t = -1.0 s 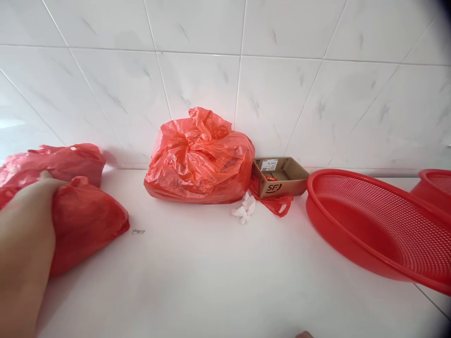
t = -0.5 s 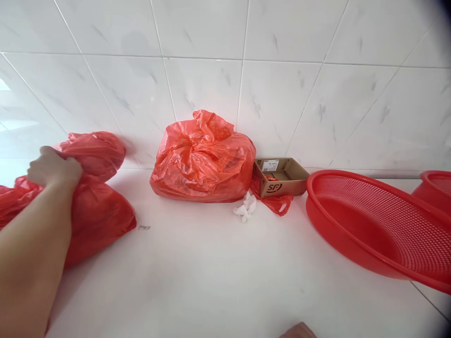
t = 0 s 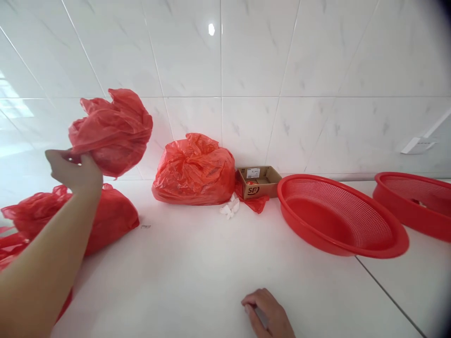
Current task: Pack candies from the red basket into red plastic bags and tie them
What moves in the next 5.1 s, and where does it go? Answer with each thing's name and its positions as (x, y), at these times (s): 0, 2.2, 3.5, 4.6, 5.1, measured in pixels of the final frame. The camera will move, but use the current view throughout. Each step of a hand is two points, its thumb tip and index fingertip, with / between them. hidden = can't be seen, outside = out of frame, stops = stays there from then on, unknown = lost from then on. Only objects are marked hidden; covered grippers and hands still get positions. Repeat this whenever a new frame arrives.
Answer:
small red plastic bag with handles: hidden (218, 255) (284, 272) (272, 289) (280, 280)
large open red bag stuffed with bags: (95, 218) (156, 266) (137, 264) stops
half-full crumpled red plastic bag: (113, 133) (129, 187) stops
left hand: (84, 155)/(72, 154) (191, 226)/(189, 208) (230, 260)/(229, 251) (253, 272)/(253, 274) (242, 280)/(247, 258)
right hand: (250, 302)/(244, 310) (229, 265)/(219, 255) (344, 244)/(337, 239) (324, 297)/(288, 267) (332, 281)/(307, 266)

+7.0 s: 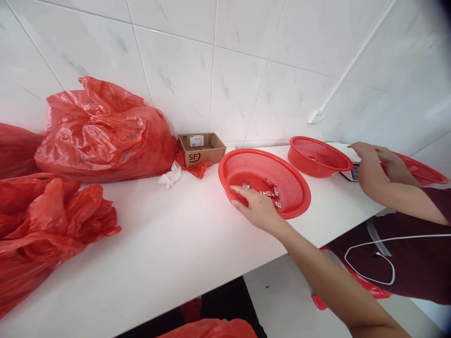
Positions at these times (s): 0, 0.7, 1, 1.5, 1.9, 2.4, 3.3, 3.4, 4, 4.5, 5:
small red plastic bag with handles: hidden hidden (176, 281) (183, 247) (183, 248) (186, 248) (183, 250) (184, 249) (183, 251) stops
red patterned candy packets: (247, 186) (245, 193) (249, 174) (201, 231) stops
red and white wrapped candies: hidden hidden hidden hidden hidden hidden (264, 190) (249, 185) (182, 254) stops
red wrapped candy: hidden hidden hidden hidden hidden hidden hidden hidden (269, 191) (259, 191) (237, 175)
right hand: (236, 198)/(233, 186) (249, 201)/(239, 190) (247, 182)/(243, 175) (202, 237)/(197, 234) (210, 223)/(204, 218) (258, 210)/(251, 205) (262, 199)/(265, 197) (244, 193)/(246, 191) (243, 176)/(242, 168) (260, 196)/(259, 193) (236, 183)/(233, 183)

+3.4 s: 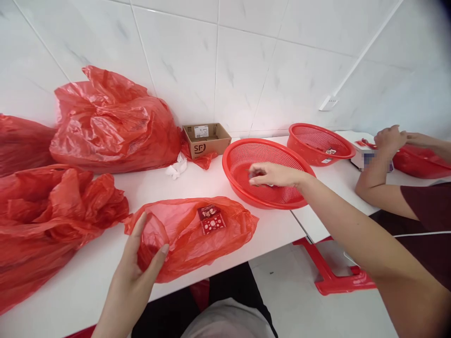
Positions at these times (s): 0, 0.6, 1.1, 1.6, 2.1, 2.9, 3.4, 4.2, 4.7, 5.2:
small red plastic bag with handles: (192, 236) (190, 238) (190, 239) (188, 238) (189, 240) (191, 240) (190, 239) (159, 255) (127, 254) (164, 257)
red and white wrapped candies: (254, 176) (190, 241) (190, 241) (190, 241) (190, 241) (190, 241) (190, 241) (190, 241) hidden hidden
red wrapped candy: hidden (274, 182) (264, 182) (242, 166) (220, 189) (178, 232) (178, 232) hidden hidden hidden
red wrapped candy: hidden hidden hidden (258, 195) (253, 173) (181, 245) (181, 245) hidden hidden hidden
left hand: (165, 239)/(146, 213) (165, 239)/(147, 214) (166, 237)/(148, 213) (161, 242)/(141, 217) (162, 241)/(143, 217) (158, 246)/(136, 218) (142, 256)/(106, 231) (22, 262)/(35, 250) outside (170, 221)/(173, 181)
right hand: (249, 183)/(251, 182) (248, 166)/(247, 159) (265, 187)/(264, 184) (240, 173)/(237, 174) (252, 183)/(251, 180) (253, 169)/(252, 163) (236, 182)/(237, 178) (236, 201)/(231, 208) (230, 185)/(254, 181) (173, 187)/(156, 176)

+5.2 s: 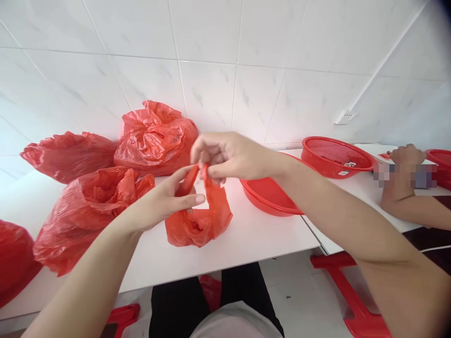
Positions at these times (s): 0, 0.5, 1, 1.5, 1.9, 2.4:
small red plastic bag with handles: (199, 221) (202, 222) (204, 206) (203, 206) (202, 204) (209, 238)
left hand: (202, 200)/(204, 175) (200, 171)/(201, 187) (191, 196)/(198, 194) (182, 203)/(190, 202) (179, 194)/(190, 199) (220, 229)/(219, 216)
right hand: (208, 174)/(201, 166) (203, 178)/(202, 170) (203, 178)/(194, 177) (219, 161)/(225, 173) (193, 192)/(203, 185) (186, 201)/(201, 199)

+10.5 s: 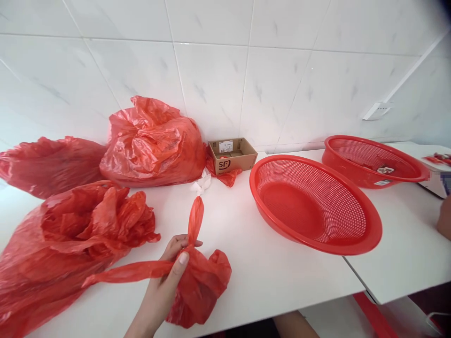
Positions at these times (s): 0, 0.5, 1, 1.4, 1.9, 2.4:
small red plastic bag with handles: (197, 282) (200, 303) (186, 328) outside (195, 303) (200, 303)
left hand: (188, 248)/(199, 249) (185, 304)/(192, 265) (162, 277)/(176, 292) (204, 287)/(198, 295) (193, 271)/(200, 261) (194, 269)/(186, 265)

